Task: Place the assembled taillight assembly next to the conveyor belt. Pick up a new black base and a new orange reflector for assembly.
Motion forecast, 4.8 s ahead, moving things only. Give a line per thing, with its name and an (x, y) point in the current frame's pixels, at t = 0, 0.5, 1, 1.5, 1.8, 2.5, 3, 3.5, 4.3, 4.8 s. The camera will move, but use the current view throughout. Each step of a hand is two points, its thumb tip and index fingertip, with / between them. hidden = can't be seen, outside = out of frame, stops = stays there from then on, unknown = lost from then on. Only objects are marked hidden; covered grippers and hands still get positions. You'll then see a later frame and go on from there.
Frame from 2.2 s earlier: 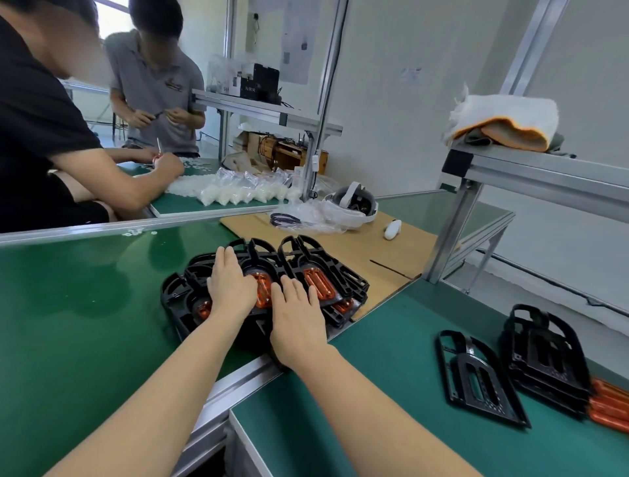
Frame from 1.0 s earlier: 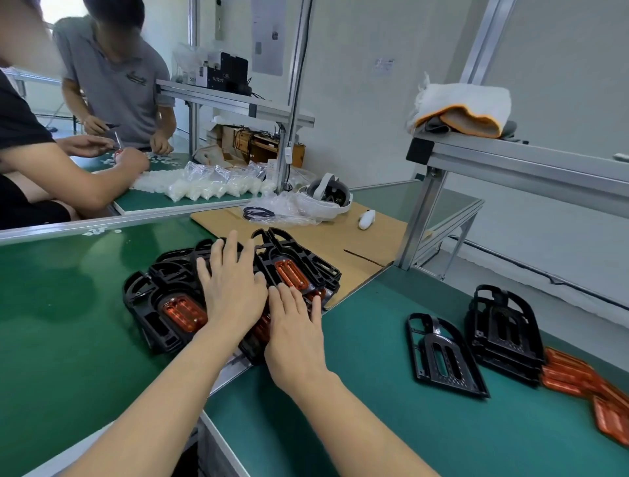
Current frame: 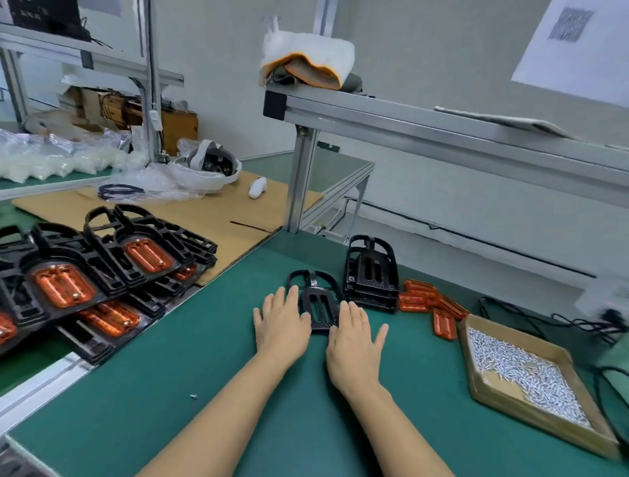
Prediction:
black plastic taillight base: (316, 300) (312, 301) (391, 322) (442, 383) (453, 428) (441, 444) (446, 453) stops
orange reflector: (444, 324) (444, 324) (444, 324) (444, 324) (444, 324) (437, 323) (440, 322) (491, 388) (495, 422) (478, 408)
left hand: (302, 308)/(290, 279) (291, 309)/(285, 285) (364, 349)/(355, 311) (407, 318)/(414, 332) (419, 388)/(418, 376) (412, 383)/(412, 349) (409, 359)/(408, 336) (476, 385)/(484, 365) (494, 420)/(492, 373) (485, 399)/(518, 393)
right hand: (338, 322)/(347, 295) (330, 321)/(331, 300) (406, 329)/(400, 309) (481, 440)/(444, 379) outside/(437, 435) (453, 336)/(443, 331) (457, 331)/(448, 325) (542, 420)/(526, 413) (510, 417)/(511, 407) (508, 405)/(516, 377)

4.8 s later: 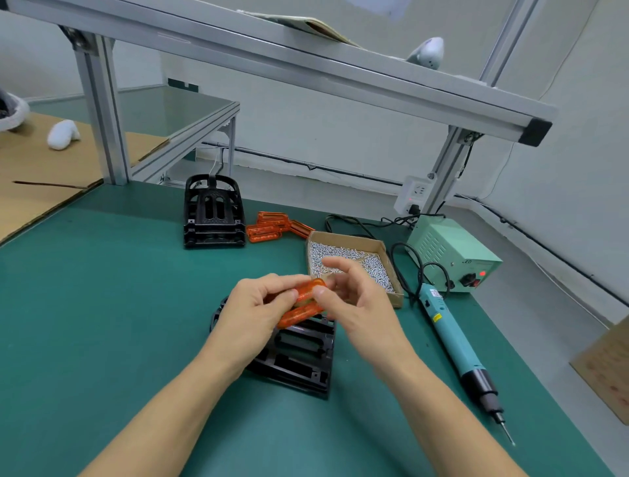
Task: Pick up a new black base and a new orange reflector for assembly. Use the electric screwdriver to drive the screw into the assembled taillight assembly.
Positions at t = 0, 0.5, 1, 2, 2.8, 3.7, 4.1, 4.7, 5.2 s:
black plastic taillight base: (280, 349) (280, 349) (279, 346) (278, 353) (301, 354) (305, 362) stops
orange reflector: (302, 303) (301, 314) (300, 343) (299, 352) (322, 351) stops
teal electric screwdriver: (456, 344) (456, 344) (456, 344) (456, 344) (510, 281) (509, 285) (502, 283) stops
left hand: (297, 293)/(317, 278) (295, 285)/(295, 277) (257, 295)/(275, 289) (288, 316)/(284, 301) (301, 309)/(303, 306) (364, 289)/(371, 291) (353, 285)/(363, 290) (357, 286)/(361, 286) (361, 273)/(362, 277)
right hand: (313, 291)/(316, 266) (315, 328)/(313, 305) (313, 353)/(313, 332) (405, 321)/(412, 297) (456, 283)/(477, 260) (467, 260)/(480, 260) (457, 261)/(472, 260) (451, 261)/(465, 260) (451, 260)/(466, 259)

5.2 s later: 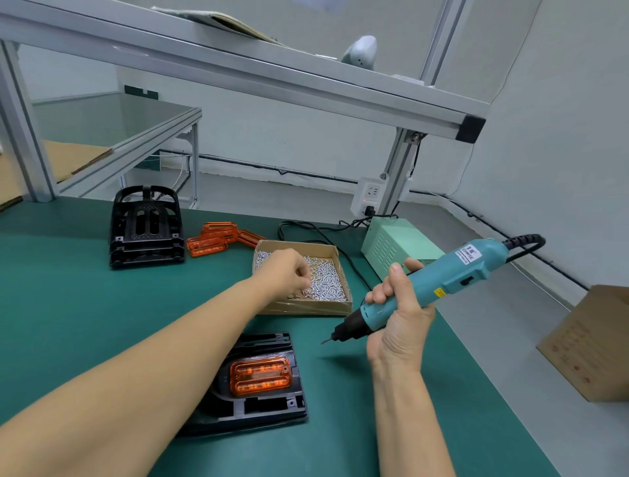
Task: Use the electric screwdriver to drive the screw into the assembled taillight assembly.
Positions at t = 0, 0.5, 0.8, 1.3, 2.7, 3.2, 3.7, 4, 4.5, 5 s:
teal electric screwdriver: (427, 286) (426, 283) (415, 269) (412, 266) (411, 262) (364, 264) (337, 254) (325, 252) (341, 259) (363, 269)
small silver screw: hidden (268, 304) (274, 309) (275, 308) (299, 345) (290, 365) (285, 367) (285, 367) (286, 368) (294, 367)
left hand: (308, 282)/(309, 286) (263, 316)/(271, 307) (264, 317)/(271, 310) (262, 317)/(269, 309) (259, 334)/(276, 335) (253, 356)/(290, 366) (257, 358)/(292, 367) stops
right hand: (388, 265)/(402, 263) (409, 250)/(411, 257) (398, 234)/(400, 242) (385, 234)/(392, 238) (366, 246)/(376, 246) (315, 262)/(324, 255) (280, 272)/(284, 253) (271, 272)/(276, 248) (286, 279)/(302, 268) (309, 284)/(314, 262)

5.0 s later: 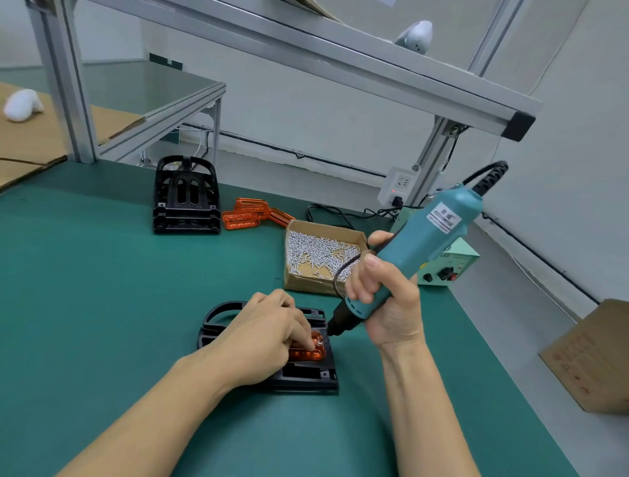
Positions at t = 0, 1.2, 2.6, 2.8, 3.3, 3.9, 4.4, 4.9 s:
teal electric screwdriver: (410, 254) (467, 265) (481, 264) (470, 253) (458, 246) (458, 248) (451, 241) (372, 235)
small silver screw: hidden hidden (311, 274) (299, 272) (297, 271) (301, 279) (296, 290) (272, 340)
left hand: (292, 330)/(323, 340) (324, 265)/(326, 266) (309, 275)/(319, 270) (294, 276)/(302, 270) (295, 277)/(300, 273) (297, 283)/(304, 282) (265, 270)/(280, 253) (265, 312)/(275, 296)
right hand: (359, 262)/(363, 242) (427, 239)/(439, 242) (450, 231)/(463, 236) (451, 222)/(456, 226) (434, 210)/(441, 216) (423, 220)/(434, 217) (411, 214)/(423, 214) (318, 237)/(330, 230)

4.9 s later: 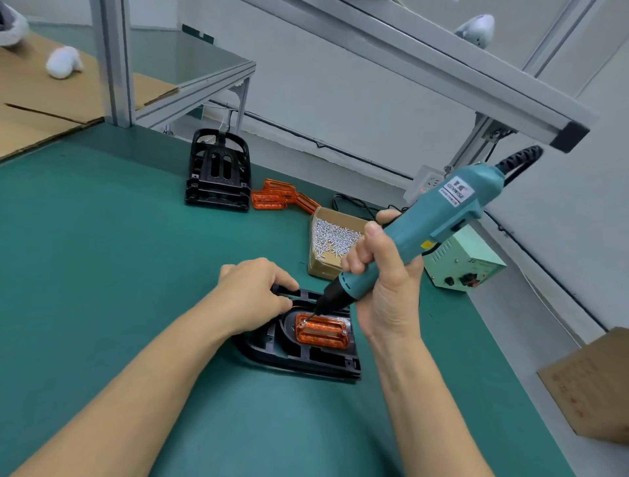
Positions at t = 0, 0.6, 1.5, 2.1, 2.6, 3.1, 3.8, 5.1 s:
teal electric screwdriver: (418, 230) (396, 219) (381, 207) (393, 220) (386, 219) (425, 243) (546, 325) (486, 385)
left hand: (292, 294)/(302, 279) (289, 299)/(301, 282) (291, 301)/(302, 287) (292, 302)/(302, 288) (293, 302)/(304, 292) (293, 298)/(304, 280) stops
right hand: (361, 226)/(375, 220) (341, 224)/(353, 214) (325, 218)/(333, 207) (335, 224)/(348, 211) (325, 234)/(338, 222) (376, 229)/(386, 223) (546, 288)/(522, 298) (453, 345)/(482, 363)

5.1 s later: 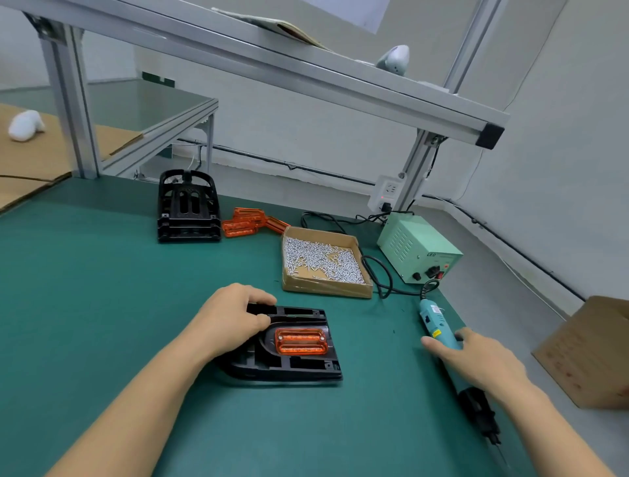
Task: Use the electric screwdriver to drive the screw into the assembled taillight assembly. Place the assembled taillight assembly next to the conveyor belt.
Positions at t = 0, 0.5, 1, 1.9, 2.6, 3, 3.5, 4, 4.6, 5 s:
black plastic taillight base: (280, 344) (282, 347) (282, 347) (128, 294) outside outside outside outside outside outside
orange reflector: (301, 342) (302, 343) (302, 343) (149, 304) outside outside outside outside outside outside
left hand: (266, 314)/(279, 297) (274, 384)/(273, 287) (264, 386)/(266, 310) (129, 299)/(39, 246) outside outside outside outside outside outside
right hand: (423, 333)/(453, 346) (431, 325)/(455, 309) (334, 304)/(323, 281) (169, 273)/(165, 261) outside outside outside outside outside outside

